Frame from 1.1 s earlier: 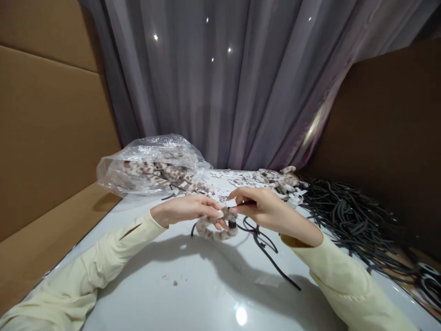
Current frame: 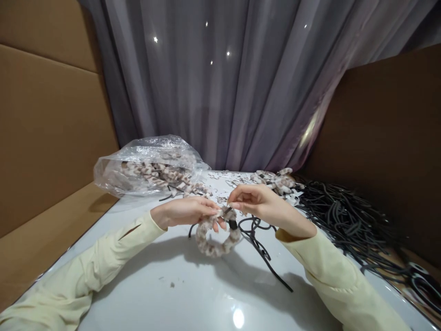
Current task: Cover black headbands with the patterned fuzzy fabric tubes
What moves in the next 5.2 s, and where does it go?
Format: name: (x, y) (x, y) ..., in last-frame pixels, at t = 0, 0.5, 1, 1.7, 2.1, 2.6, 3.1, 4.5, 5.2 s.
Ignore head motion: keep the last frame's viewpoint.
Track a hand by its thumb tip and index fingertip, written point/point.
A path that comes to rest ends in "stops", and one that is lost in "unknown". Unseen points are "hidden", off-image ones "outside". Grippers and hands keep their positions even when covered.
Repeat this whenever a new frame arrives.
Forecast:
patterned fuzzy ring with black band: (218, 233) (218, 228) (218, 226) (215, 222) (213, 219) (215, 215) (215, 211) stops
left hand: (223, 212)/(225, 219) (224, 209)/(225, 215) (221, 206)/(227, 212) (224, 199)/(225, 210) (227, 207)/(223, 210) (227, 206)/(222, 208) (212, 216)/(222, 204) (216, 202)/(210, 201) (214, 206)/(212, 209)
right hand: (228, 204)/(231, 207) (228, 203)/(224, 211) (226, 202)/(222, 209) (226, 203)/(222, 210) (227, 203)/(225, 210) (231, 203)/(227, 206) (237, 196)/(228, 203) (215, 210)/(216, 216) (219, 213)/(230, 225)

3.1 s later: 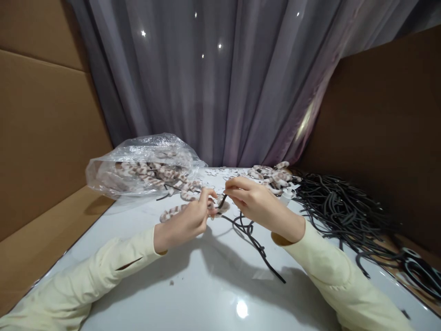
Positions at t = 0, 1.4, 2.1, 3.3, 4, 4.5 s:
patterned fuzzy ring with black band: (212, 208) (209, 206) (210, 205) (209, 236) (220, 223) (217, 218)
left hand: (208, 213)/(218, 201) (212, 199)/(206, 198) (210, 203)/(208, 207) (217, 219)/(221, 221) (220, 218)/(225, 217) (211, 195)/(212, 198)
right hand: (232, 192)/(224, 199) (212, 207)/(213, 213) (215, 210)/(227, 221) (229, 204)/(220, 211) (233, 202)/(222, 207) (224, 206)/(223, 215)

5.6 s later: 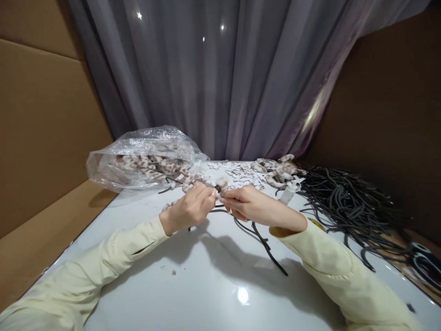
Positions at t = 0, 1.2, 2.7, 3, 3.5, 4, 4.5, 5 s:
patterned fuzzy ring with black band: (213, 196) (214, 226) (209, 199) (210, 199) (211, 204) (215, 220) (214, 205) (207, 195)
left hand: (216, 199)/(218, 201) (222, 207)/(225, 202) (214, 185)/(211, 186) (210, 193)/(214, 189) (216, 195)/(217, 191) (225, 204)/(224, 202) (219, 189)/(218, 188) (205, 181)/(204, 185)
right hand: (223, 199)/(235, 213) (240, 197)/(229, 201) (209, 193)/(207, 201) (215, 195)/(221, 206) (236, 197)/(226, 198) (227, 203)/(223, 209) (229, 188)/(219, 187) (213, 202)/(207, 192)

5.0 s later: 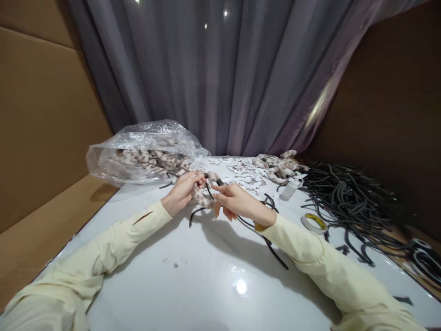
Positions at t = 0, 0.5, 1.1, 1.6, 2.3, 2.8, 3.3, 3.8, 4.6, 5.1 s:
patterned fuzzy ring with black band: (208, 190) (210, 190) (210, 190) (210, 197) (216, 207) (217, 204) (218, 206) (221, 206) (222, 203) (225, 199)
left hand: (206, 176)/(205, 180) (214, 179)/(211, 184) (207, 185)/(210, 187) (212, 184)/(215, 183) (222, 191)/(221, 189) (223, 188)/(219, 185) (220, 194)/(222, 191) (211, 198)/(228, 203) (221, 197)/(223, 190) (215, 200)/(230, 197)
right hand: (214, 197)/(208, 187) (209, 189)/(206, 192) (212, 188)/(218, 198) (234, 188)/(224, 188) (228, 191)/(230, 196) (229, 184)/(230, 188) (225, 188)/(228, 191) (226, 197)/(226, 193) (219, 186)/(225, 188) (220, 186)/(223, 183)

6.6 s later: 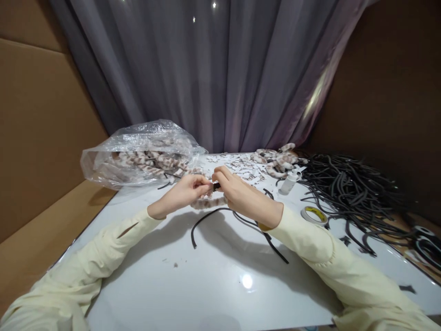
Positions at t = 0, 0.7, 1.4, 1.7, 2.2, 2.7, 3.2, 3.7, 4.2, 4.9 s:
patterned fuzzy ring with black band: (209, 195) (204, 205) (207, 203) (207, 203) (210, 201) (210, 198) (208, 200) (205, 202) (204, 200) (214, 204)
left hand: (214, 186)/(208, 194) (212, 187)/(201, 192) (208, 184)/(200, 183) (209, 184)/(201, 185) (214, 184)/(199, 188) (212, 185)/(208, 190) (212, 184)/(200, 191) (213, 183)/(204, 191) (212, 189)/(207, 196) (216, 198)/(213, 204)
right hand: (231, 191)/(216, 189) (223, 192)/(213, 187) (214, 188)/(208, 190) (214, 187)/(211, 185) (216, 185)/(209, 184) (215, 185)/(210, 182) (215, 185)/(213, 184) (211, 193)/(209, 191) (217, 193)/(218, 196) (229, 193)/(227, 198)

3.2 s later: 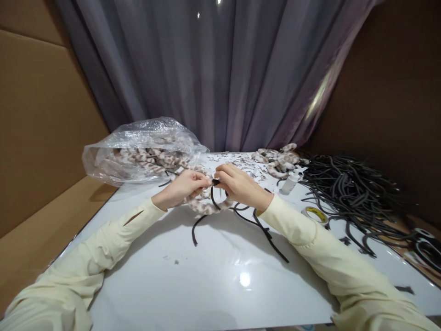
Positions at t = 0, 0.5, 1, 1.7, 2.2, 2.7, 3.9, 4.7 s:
patterned fuzzy ring with black band: (210, 198) (207, 200) (206, 198) (216, 202) (227, 211) (228, 209) (227, 207) (223, 199)
left hand: (214, 182)/(203, 188) (215, 181)/(206, 189) (214, 187)/(209, 194) (218, 196)/(215, 202) (222, 212)/(218, 219) (225, 210)/(220, 212) (225, 207)/(224, 206) (220, 200)/(227, 198)
right hand: (217, 183)/(215, 183) (213, 191)/(211, 189) (219, 192)/(220, 194) (232, 191)/(230, 197) (220, 202)/(230, 203) (224, 199)/(227, 207) (225, 192)/(233, 197) (230, 189)/(227, 177)

